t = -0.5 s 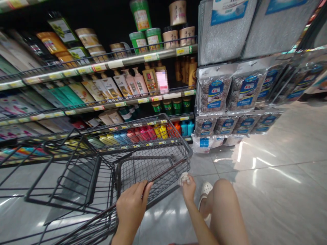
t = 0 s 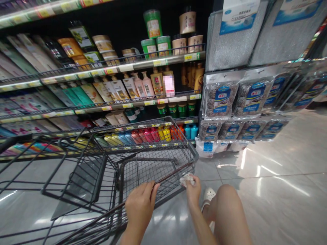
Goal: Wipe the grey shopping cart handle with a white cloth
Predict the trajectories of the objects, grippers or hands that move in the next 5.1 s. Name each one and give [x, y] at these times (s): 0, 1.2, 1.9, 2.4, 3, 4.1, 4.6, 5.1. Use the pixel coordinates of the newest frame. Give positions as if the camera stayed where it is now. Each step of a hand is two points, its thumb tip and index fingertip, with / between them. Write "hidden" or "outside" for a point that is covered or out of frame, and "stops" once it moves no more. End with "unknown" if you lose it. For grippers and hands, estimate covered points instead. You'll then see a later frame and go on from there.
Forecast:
grey wire shopping cart: [110, 177] [91, 188] [87, 188] [89, 188] [90, 188] [110, 179] [111, 177] [102, 181]
crumpled white cloth: [187, 180] [203, 160] [160, 183] [192, 159] [194, 165] [193, 176] [193, 164] [183, 155]
left hand: [157, 185]/[153, 184] [155, 189]/[154, 190] [152, 190]/[154, 192] [155, 187]/[154, 189] [151, 200]/[149, 199] [174, 193]/[170, 193] [174, 187]/[170, 189] [165, 178]/[161, 181]
right hand: [187, 179]/[189, 177] [199, 160]/[200, 155] [168, 195]/[159, 182] [201, 166]/[193, 155] [203, 166]/[192, 163] [201, 190]/[192, 183] [202, 164]/[190, 161] [190, 157]/[182, 152]

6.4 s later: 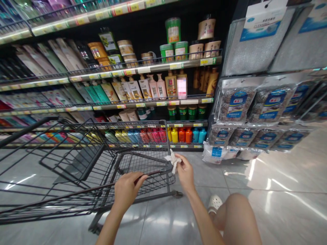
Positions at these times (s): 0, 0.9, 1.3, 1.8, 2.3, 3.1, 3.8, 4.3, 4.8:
grey wire shopping cart: [102, 167] [102, 169] [104, 168] [104, 170] [104, 171] [108, 169] [107, 170] [107, 173] [106, 174]
crumpled white cloth: [173, 161] [171, 174] [178, 166] [180, 169] [174, 181] [186, 171] [183, 170] [180, 180] [180, 181]
left hand: [147, 175]/[143, 177] [149, 175]/[145, 176] [151, 175]/[147, 178] [154, 175]/[149, 177] [155, 175]/[150, 177] [160, 176]/[156, 179] [158, 176]/[154, 178] [161, 176]/[157, 178] [165, 175]/[161, 179]
right hand: [177, 162]/[174, 155] [172, 178]/[176, 164] [180, 163]/[177, 158] [179, 164]/[176, 160] [176, 178]/[175, 174] [185, 169]/[183, 165] [183, 166]/[180, 164] [180, 183]/[179, 178] [182, 183]/[180, 179]

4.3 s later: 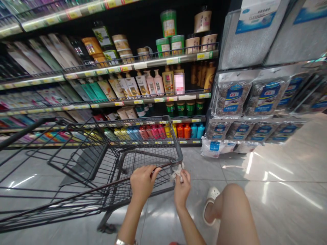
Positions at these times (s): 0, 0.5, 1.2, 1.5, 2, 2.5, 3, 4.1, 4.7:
grey wire shopping cart: [107, 167] [106, 168] [102, 169] [102, 168] [104, 168] [105, 168] [107, 167] [106, 171] [103, 172]
crumpled white cloth: [178, 172] [178, 173] [187, 172] [180, 174] [170, 179] [185, 174] [187, 172] [180, 174] [196, 155]
left hand: [160, 168]/[156, 171] [163, 167]/[159, 171] [167, 168]/[164, 171] [167, 168]/[164, 172] stops
right hand: [179, 175]/[177, 171] [180, 175]/[179, 172] [188, 169]/[187, 169] [180, 174]/[181, 174] [166, 181]/[167, 180] [187, 171]/[187, 172] [189, 171]/[190, 170] [180, 170]/[182, 170] [195, 158]/[197, 155]

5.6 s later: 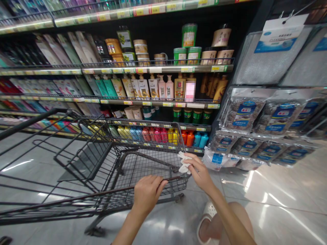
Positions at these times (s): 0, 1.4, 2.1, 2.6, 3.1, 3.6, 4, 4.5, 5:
grey wire shopping cart: [106, 165] [91, 172] [91, 172] [93, 171] [92, 170] [94, 168] [97, 166] [102, 166] [100, 165]
crumpled white cloth: [184, 163] [157, 184] [161, 168] [153, 191] [164, 153] [165, 142] [165, 153] [163, 183] [162, 186]
left hand: [165, 180]/[162, 183] [135, 221]/[137, 231] [135, 221]/[138, 229] [135, 221]/[139, 226] [136, 221]/[139, 228] [137, 218]/[142, 221] [142, 213]/[144, 221] [143, 211]/[145, 220] [144, 211]/[146, 222]
right hand: [189, 165]/[182, 163] [163, 191]/[151, 187] [167, 170]/[157, 161] [161, 195]/[149, 191] [168, 156]/[158, 153] [169, 142]/[162, 139] [169, 159]/[163, 152] [164, 188]/[160, 180] [165, 189]/[160, 180]

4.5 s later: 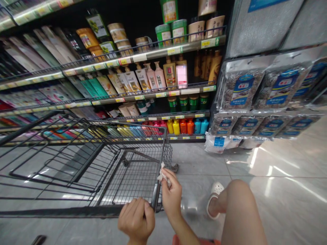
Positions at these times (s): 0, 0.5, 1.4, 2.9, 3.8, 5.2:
crumpled white cloth: [163, 174] [163, 176] [167, 154] [169, 142] [167, 174] [171, 150]
left hand: [145, 203]/[149, 210] [146, 202]/[149, 212] [148, 197]/[151, 207] [148, 197]/[152, 204] [149, 194]/[152, 205] [148, 198]/[152, 202]
right hand: [164, 178]/[160, 171] [166, 179]/[160, 171] [170, 154]/[164, 147] [172, 143]/[168, 138] [167, 176]/[165, 172] [172, 150]/[170, 146]

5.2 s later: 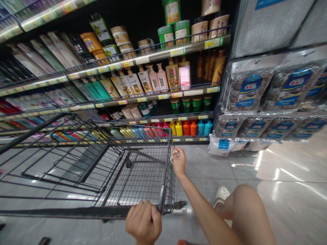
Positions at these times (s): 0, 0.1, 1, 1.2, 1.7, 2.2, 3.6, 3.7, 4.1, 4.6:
grey wire shopping cart: [101, 168] [100, 168] [101, 170] [101, 170] [100, 170] [99, 169] [102, 169] [102, 169] [96, 173] [85, 177]
crumpled white cloth: [174, 153] [175, 150] [174, 160] [173, 170] [169, 208] [173, 179] [173, 169] [173, 176] [173, 200] [162, 208]
left hand: [152, 206]/[156, 211] [152, 206]/[156, 212] [152, 205]/[155, 217] [152, 204]/[156, 217] [152, 204]/[156, 217] [153, 205]/[155, 217] [153, 202]/[157, 215] [154, 201]/[157, 214] [144, 218]/[149, 210] [146, 219]/[144, 214]
right hand: [175, 154]/[173, 150] [176, 151]/[175, 146] [173, 164]/[171, 160] [173, 174]/[170, 170] [170, 215]/[167, 210] [173, 180]/[171, 175] [172, 170]/[169, 165] [172, 178]/[169, 173] [170, 201]/[166, 200] [165, 217]/[154, 207]

